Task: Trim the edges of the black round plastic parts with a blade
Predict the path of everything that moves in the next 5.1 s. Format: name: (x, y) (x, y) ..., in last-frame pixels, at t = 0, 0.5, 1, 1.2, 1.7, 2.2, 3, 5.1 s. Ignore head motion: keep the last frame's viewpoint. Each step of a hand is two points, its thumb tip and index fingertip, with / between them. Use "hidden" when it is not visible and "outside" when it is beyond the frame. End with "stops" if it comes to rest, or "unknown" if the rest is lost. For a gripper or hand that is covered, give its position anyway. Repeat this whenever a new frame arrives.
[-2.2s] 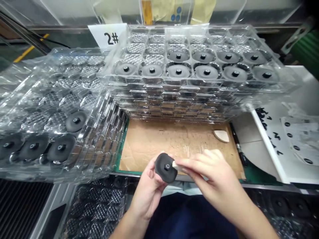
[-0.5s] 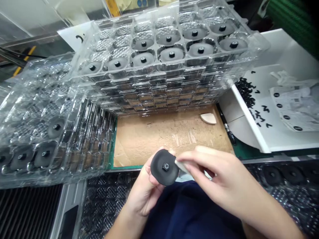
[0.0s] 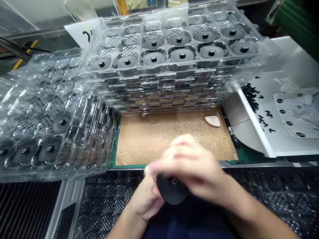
black round plastic part: (162, 167) (150, 167) (145, 160) (145, 170) (153, 169) (170, 156) (158, 152) (167, 178)
beige wedge-shaped pad: (149, 171) (178, 157) (136, 173) (138, 154) (161, 185) (179, 165) (175, 160) (148, 162)
right hand: (169, 168)/(155, 170) (175, 160)/(173, 152) (145, 168)/(136, 165) (143, 167)/(134, 164) (164, 176)/(153, 176) (187, 165)/(176, 160) (175, 155)/(172, 155) (168, 152)/(154, 154)

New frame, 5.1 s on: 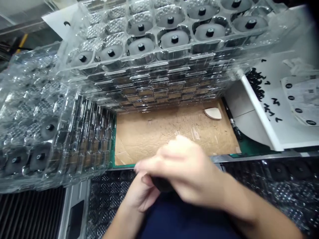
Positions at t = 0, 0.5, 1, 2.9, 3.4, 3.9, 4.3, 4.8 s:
black round plastic part: (162, 183) (158, 154) (158, 162) (153, 173) (141, 174) (145, 181) (157, 179) (156, 176)
beige wedge-shaped pad: (139, 169) (180, 157) (159, 169) (137, 161) (175, 170) (135, 173) (147, 168) (183, 165)
left hand: (152, 171)/(167, 153) (149, 157)/(161, 146) (164, 165)/(165, 150) (153, 181)/(159, 156) (122, 188)/(145, 156) (143, 182)/(150, 156) (143, 188)/(159, 153) (139, 184)/(160, 156)
right hand: (161, 157)/(146, 159) (182, 155)/(177, 150) (158, 167)/(147, 164) (153, 164)/(138, 164) (175, 165)/(170, 162) (139, 184)/(128, 178) (169, 173)/(151, 171) (185, 161)/(178, 159)

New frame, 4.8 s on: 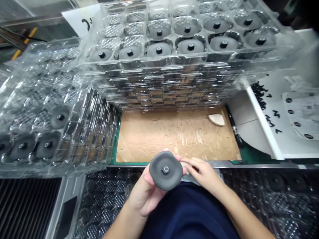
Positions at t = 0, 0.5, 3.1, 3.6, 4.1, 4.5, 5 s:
black round plastic part: (166, 171) (176, 174) (167, 170) (172, 164) (164, 165) (158, 165) (155, 165)
beige wedge-shaped pad: (185, 165) (182, 164) (173, 136) (189, 141) (156, 156) (180, 166) (157, 172)
left hand: (151, 176)/(168, 152) (167, 175)/(179, 159) (158, 175)/(170, 153) (165, 164)/(176, 149) unknown
right hand: (188, 162)/(181, 159) (188, 165)/(169, 167) (178, 143)/(167, 137) (191, 148)/(181, 138) (171, 158)/(154, 159) (178, 159)/(174, 160) (155, 179)/(144, 174)

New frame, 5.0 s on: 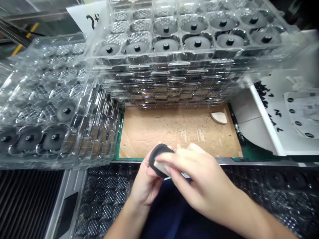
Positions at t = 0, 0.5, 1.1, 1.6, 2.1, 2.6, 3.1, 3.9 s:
black round plastic part: (161, 159) (167, 164) (174, 170) (182, 175) (171, 162) (157, 158) (152, 163) hidden
beige wedge-shaped pad: (161, 167) (164, 156) (199, 142) (167, 159) (181, 139) stops
right hand: (162, 171)/(151, 167) (186, 151)/(170, 154) (201, 142)/(196, 134) (193, 164)/(175, 167) (183, 136)/(176, 136) (183, 145)/(175, 145) (162, 162)/(159, 157) (191, 131)/(186, 128)

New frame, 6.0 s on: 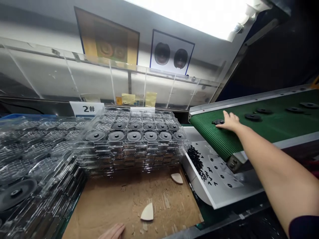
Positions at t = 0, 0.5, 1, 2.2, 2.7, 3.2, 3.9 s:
black round plastic part: (218, 122) (178, 206) outside (110, 235) (135, 235) (139, 228) (143, 220)
beige wedge-shaped pad: (148, 212) (148, 212) (148, 212) outside (144, 225) (136, 222) (159, 215)
right hand: (216, 116)/(220, 110) (182, 213)/(168, 193) outside outside/(99, 237) (144, 231)/(136, 230) (151, 217)/(141, 223) (160, 218)/(157, 210)

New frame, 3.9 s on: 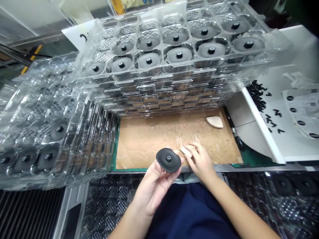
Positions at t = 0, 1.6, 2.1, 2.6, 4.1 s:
black round plastic part: (168, 160) (177, 182) (190, 184) (182, 165) (151, 181)
beige wedge-shaped pad: (186, 152) (184, 198) (184, 159) (179, 144) (150, 201)
left hand: (160, 161)/(169, 152) (178, 196)/(181, 163) (187, 186)/(195, 171) (173, 168)/(184, 150) (150, 186)/(153, 159)
right hand: (187, 154)/(184, 147) (198, 202)/(181, 206) (189, 169)/(174, 170) (186, 144)/(175, 144) (158, 198)/(144, 191)

